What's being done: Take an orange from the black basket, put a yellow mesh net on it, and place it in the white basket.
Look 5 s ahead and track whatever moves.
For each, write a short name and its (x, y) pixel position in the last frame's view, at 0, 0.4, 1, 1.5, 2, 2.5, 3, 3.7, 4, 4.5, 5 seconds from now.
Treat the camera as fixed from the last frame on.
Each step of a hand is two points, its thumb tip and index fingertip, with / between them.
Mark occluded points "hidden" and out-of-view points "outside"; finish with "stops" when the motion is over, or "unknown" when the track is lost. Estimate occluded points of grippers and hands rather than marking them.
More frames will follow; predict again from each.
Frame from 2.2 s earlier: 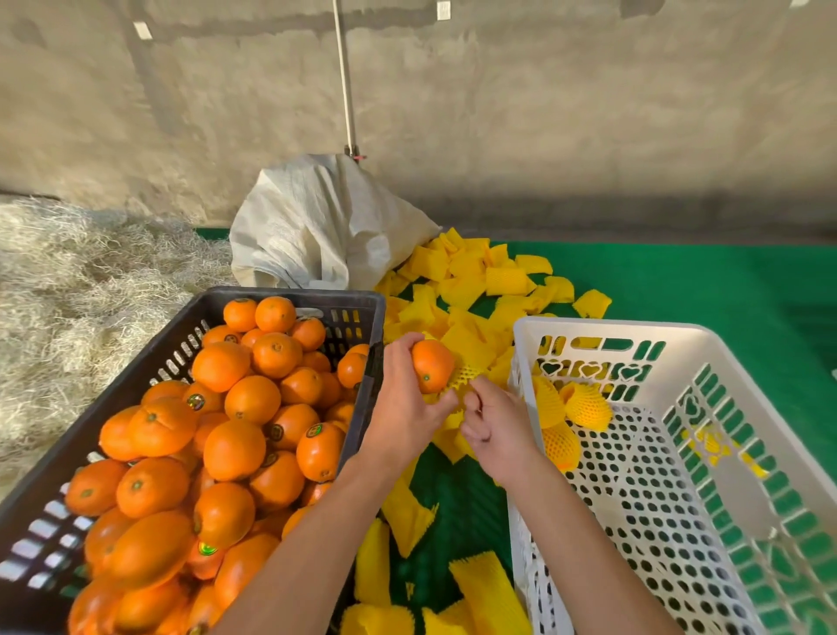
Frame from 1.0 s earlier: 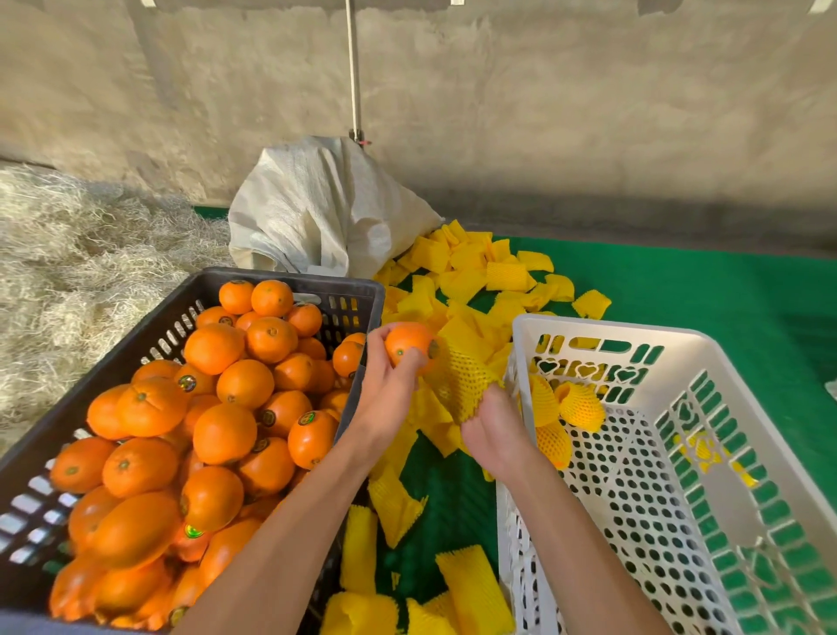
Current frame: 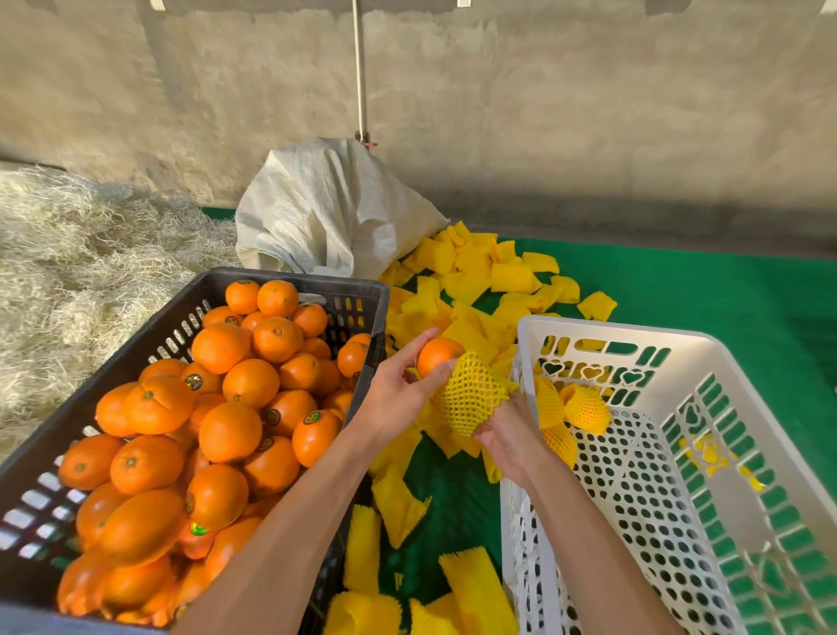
orange: (441, 357) (459, 377) (473, 382) (460, 375) (451, 364) (462, 351) (537, 361) (688, 574) stops
yellow mesh net: (473, 393) (479, 394) (476, 385) (465, 369) (461, 350) (464, 346) (534, 362) (686, 585) stops
orange: (316, 437) (316, 437) (316, 437) (316, 437) (316, 437) (316, 437) (316, 437) (319, 436) (319, 435) (316, 388) (423, 353)
yellow mesh net: hidden hidden hidden hidden hidden hidden hidden (397, 511) (394, 518) (420, 389) (480, 356)
left hand: (449, 359)/(441, 326) (450, 373)/(465, 361) (471, 369)/(444, 385) (443, 348)/(441, 351) (430, 337)/(456, 346) (459, 361)/(471, 345) (370, 361)/(391, 345) (325, 454)/(329, 395) (329, 453)/(317, 391) (320, 385)/(288, 353) (415, 343)/(409, 329)
right hand: (466, 375)/(473, 363) (476, 376)/(474, 366) (480, 379)/(471, 370) (473, 379)/(467, 365) (454, 372)/(453, 385) (459, 368)/(475, 326) (517, 379)/(544, 336) (409, 464)/(400, 465) (398, 499)/(389, 475) (450, 374)/(448, 379) (493, 387)/(483, 379)

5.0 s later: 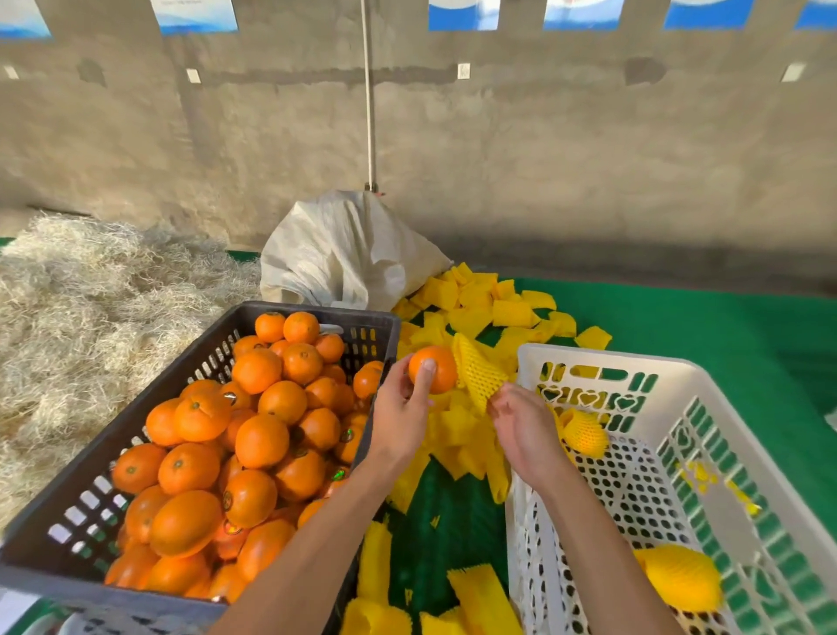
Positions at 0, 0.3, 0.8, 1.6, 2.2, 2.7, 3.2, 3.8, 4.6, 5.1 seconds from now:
orange: (433, 369) (428, 367) (434, 378) (446, 392) (472, 420) (452, 388) (527, 387) (568, 436) (671, 504) (671, 504)
yellow mesh net: (481, 373) (483, 391) (485, 400) (474, 416) (476, 417) (452, 388) (523, 386) (581, 441) (671, 506) (671, 506)
orange: (319, 428) (319, 428) (319, 428) (319, 428) (319, 428) (319, 428) (319, 428) (319, 428) (339, 394) (354, 370)
left hand: (426, 360)/(419, 350) (418, 359)/(415, 356) (424, 365)/(422, 372) (449, 383)/(438, 377) (484, 430)/(482, 400) (451, 370)/(450, 372) (446, 371)/(451, 370) (390, 361)/(394, 352) (338, 433)/(346, 419) (363, 366)/(363, 350)
right hand: (494, 402)/(485, 395) (487, 392)/(478, 397) (490, 432)/(485, 416) (461, 405)/(464, 389) (472, 400)/(459, 392) (508, 390)/(507, 397) (498, 396)/(547, 367) (531, 413)/(549, 407) (421, 480)/(421, 441) (409, 441)/(419, 441)

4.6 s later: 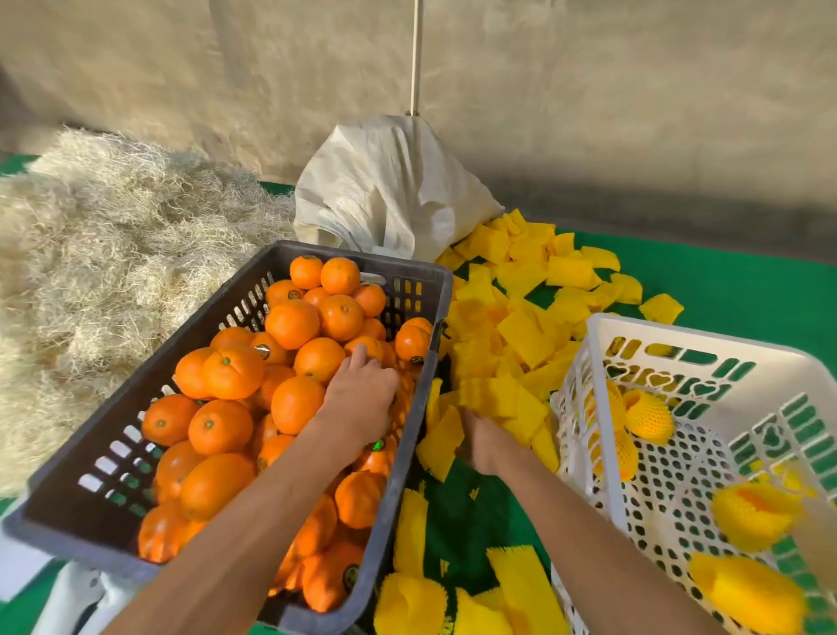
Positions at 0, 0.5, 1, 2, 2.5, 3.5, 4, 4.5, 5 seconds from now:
orange: (391, 363) (410, 341) (507, 349) (516, 384) (518, 385) (509, 341) (534, 388) (507, 361) (570, 352)
yellow mesh net: hidden (491, 421) (523, 340) (537, 362) (542, 359) (537, 387) (537, 387) (505, 360) (567, 351)
left hand: (379, 400)/(387, 384) (415, 332)/(415, 311) (484, 323)/(498, 319) (538, 405)/(535, 363) (549, 418)/(544, 377) (530, 343)/(502, 315) (570, 413)/(563, 371) (508, 311)/(518, 343) (510, 324)/(521, 319)
right hand: (462, 452)/(463, 410) (453, 411)/(463, 412) (558, 364)/(555, 350) (547, 382)/(553, 393) (548, 378)/(539, 362) (525, 367)/(526, 353) (540, 380)/(535, 368) (544, 359)/(533, 352) (547, 369)/(605, 323)

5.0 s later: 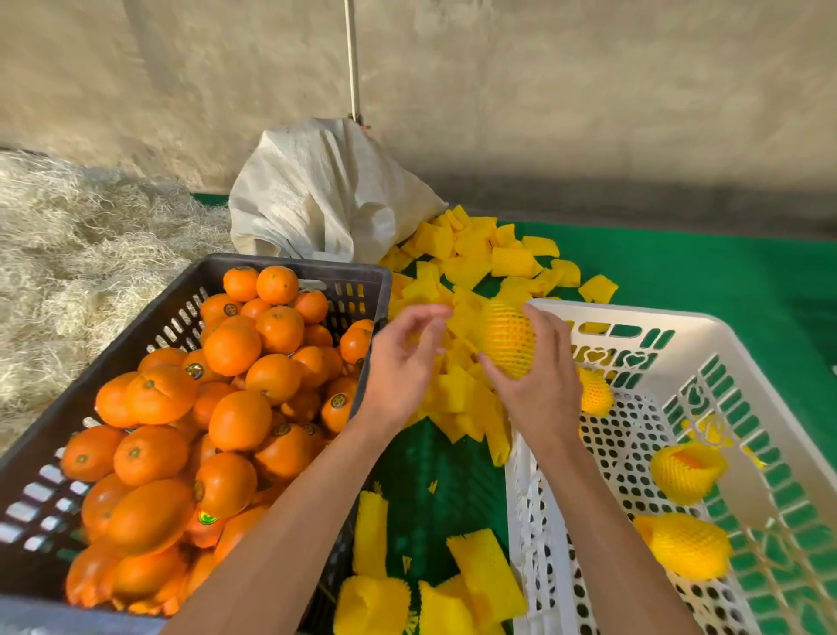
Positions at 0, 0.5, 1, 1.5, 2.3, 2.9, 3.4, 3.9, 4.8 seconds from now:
orange: (507, 338) (639, 414) stops
yellow mesh net: (506, 336) (636, 412) stops
orange: (356, 344) (361, 338) (348, 288) (433, 327) (436, 328) (426, 338) (430, 333) (457, 342) (416, 309)
yellow mesh net: hidden hidden hidden (470, 335) (465, 338) (463, 352) (460, 366) (477, 330) (484, 347)
left hand: (439, 316)/(450, 310) (365, 352)/(369, 318) (368, 295)/(342, 262) (449, 305)/(441, 322) (474, 332)/(456, 324) (463, 341)/(449, 343) (464, 349)/(439, 336) (482, 372)/(455, 328) (423, 305)/(418, 302)
right hand: (482, 356)/(529, 307) (497, 362)/(508, 330) (484, 404)/(489, 360) (464, 335)/(467, 353) (483, 322)/(471, 342) (477, 345)/(474, 355) (468, 361)/(464, 385) (490, 341)/(466, 334) (485, 357)/(473, 340)

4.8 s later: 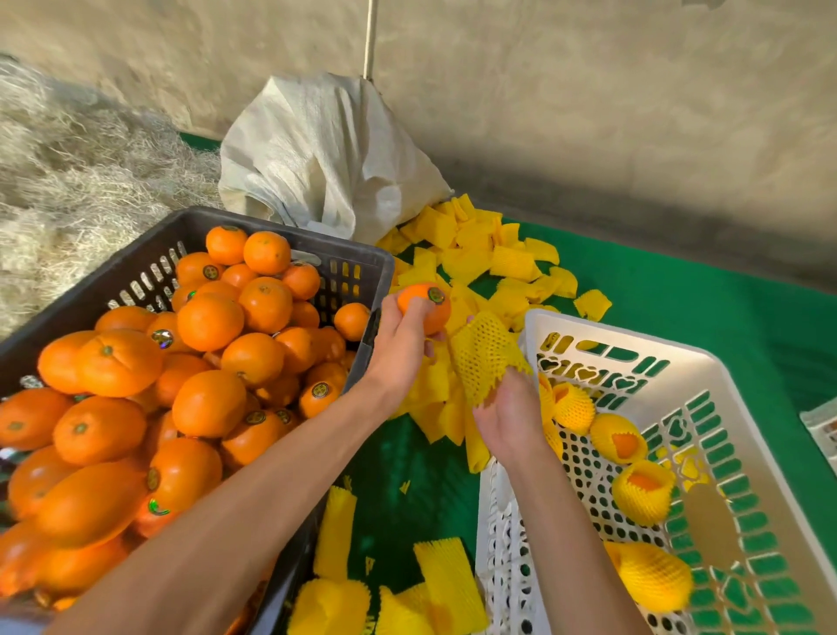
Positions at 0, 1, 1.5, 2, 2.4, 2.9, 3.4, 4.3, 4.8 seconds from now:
orange: (424, 308) (478, 361) (499, 382) (467, 342) (482, 353) (566, 384) (591, 445) stops
yellow mesh net: (487, 356) (496, 375) (505, 383) (469, 342) (484, 352) (567, 383) (591, 445) stops
orange: hidden hidden hidden hidden hidden hidden hidden (352, 318) (378, 275)
yellow mesh net: hidden hidden hidden hidden hidden hidden hidden (401, 377) (384, 396)
left hand: (430, 303)/(424, 298) (496, 355)/(485, 344) (482, 386)/(484, 370) (438, 311)/(438, 347) (475, 314)/(465, 344) (451, 315)/(447, 334) (347, 301)/(354, 278) (344, 315)/(345, 289) (349, 260)/(371, 264)
right hand: (484, 365)/(473, 345) (495, 354)/(472, 350) (504, 364)/(480, 352) (488, 354)/(483, 344) (445, 370)/(488, 315) (540, 379)/(584, 362) (441, 365)/(447, 346) (394, 399)/(421, 361) (369, 415)/(388, 365)

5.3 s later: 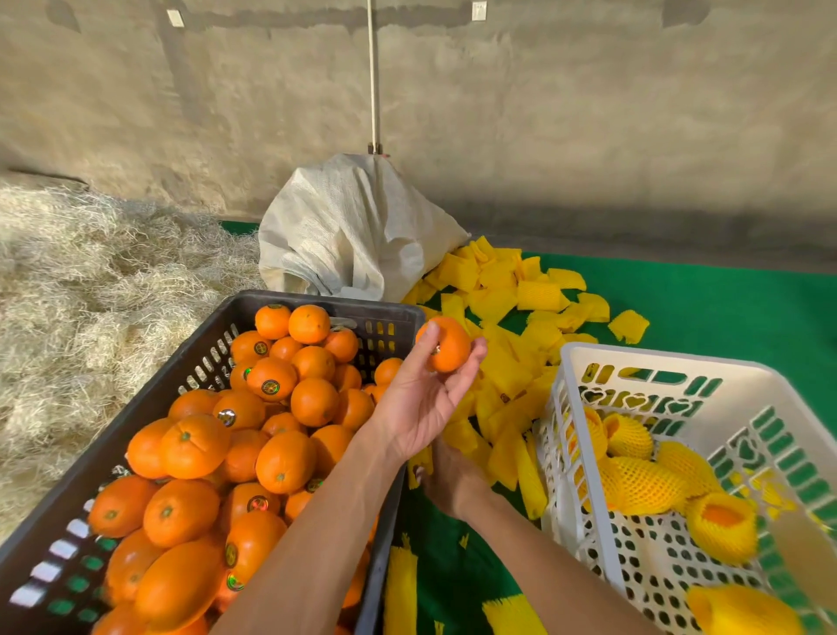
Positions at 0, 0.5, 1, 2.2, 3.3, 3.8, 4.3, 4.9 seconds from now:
orange: (445, 344) (450, 353) (467, 389) (490, 387) (472, 370) (474, 362) (495, 400) (527, 410)
yellow mesh net: (425, 461) (497, 378) (503, 402) (512, 383) (529, 394) (514, 409) (512, 411) (532, 412)
left hand: (446, 325)/(469, 334) (438, 327)/(461, 340) (481, 369)/(475, 363) (503, 413)/(509, 369) (483, 374)/(477, 346) (482, 351)/(466, 334) (483, 353)/(510, 360) (537, 407)/(530, 396)
right hand: (417, 461)/(430, 423) (497, 386)/(500, 370) (514, 401)/(514, 393) (513, 386)/(489, 376) (524, 386)/(510, 377) (497, 403)/(499, 380) (500, 404)/(502, 386) (516, 393)/(491, 392)

